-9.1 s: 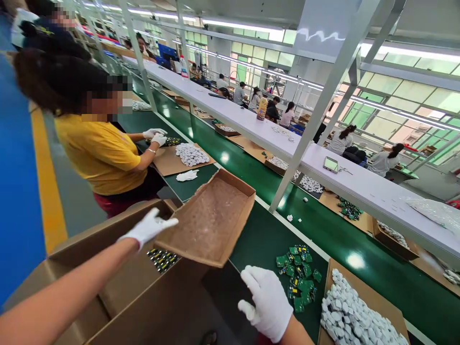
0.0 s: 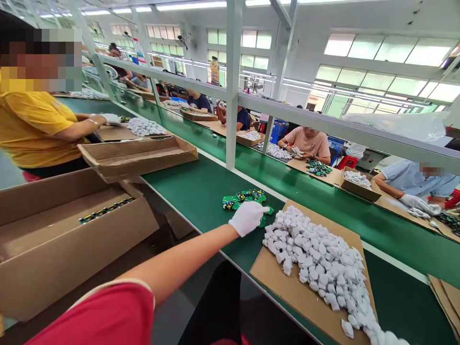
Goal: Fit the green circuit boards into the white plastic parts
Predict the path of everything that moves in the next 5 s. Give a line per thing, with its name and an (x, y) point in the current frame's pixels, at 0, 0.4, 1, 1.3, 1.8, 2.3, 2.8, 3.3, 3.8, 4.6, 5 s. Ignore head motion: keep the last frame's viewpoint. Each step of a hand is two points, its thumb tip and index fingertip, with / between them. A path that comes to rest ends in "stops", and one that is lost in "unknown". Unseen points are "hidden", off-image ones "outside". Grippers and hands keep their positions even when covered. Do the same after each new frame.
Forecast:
green circuit board: hidden hidden (314, 294) (316, 295) (316, 295) (317, 295) (318, 294) (318, 293) (319, 286) (316, 283) (316, 281)
small white plastic part: hidden hidden hidden hidden (377, 328) (381, 323) (366, 317) (350, 310) (333, 304) (329, 298) (328, 291)
left hand: (261, 219)/(269, 215) (272, 211)/(273, 206) (315, 288)/(319, 289) (320, 293)/(321, 292) (321, 293)/(320, 291) (321, 293)/(321, 292) (322, 292)/(323, 292) (324, 297)/(324, 293) (325, 289)/(328, 288) (322, 286)/(324, 282) (323, 285)/(323, 279)

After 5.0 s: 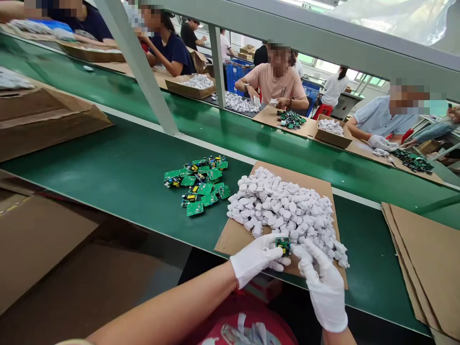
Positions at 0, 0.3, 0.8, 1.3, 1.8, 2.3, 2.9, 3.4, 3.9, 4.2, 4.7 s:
green circuit board: (283, 245) (285, 246) (284, 245) (287, 241) (290, 243) (290, 245) (292, 252) (289, 255) (286, 263) (286, 255) (287, 248)
small white plastic part: (296, 250) (293, 252) (291, 251) (292, 249) (292, 253) (292, 254) (291, 258) (293, 259) (291, 259) (289, 259) (287, 260)
left hand: (288, 251)/(292, 239) (292, 254)/(297, 244) (290, 256)/(298, 242) (296, 249)/(298, 251) (302, 251)/(299, 256) (297, 251)/(294, 259) (299, 265)/(305, 256) (295, 255)/(301, 257) (291, 252)/(297, 269) (295, 253)/(299, 248) (296, 252)/(298, 249)
right hand: (302, 259)/(302, 243) (299, 261)/(298, 251) (297, 260)/(294, 251) (297, 257)/(294, 245) (296, 259)/(306, 237) (293, 260)/(298, 234) (289, 252)/(287, 237) (299, 251)/(287, 240) (288, 257)/(285, 238) (292, 252)/(285, 240) (291, 250)/(280, 242)

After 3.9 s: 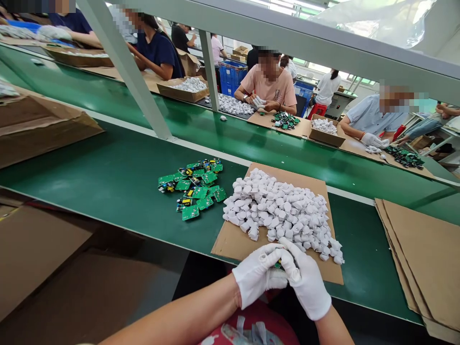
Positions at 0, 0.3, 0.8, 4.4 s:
green circuit board: (280, 263) (281, 254) (282, 248) (274, 265)
left hand: (285, 251)/(291, 267) (288, 252)/(293, 247) (290, 251)/(293, 248) (296, 292)/(298, 274)

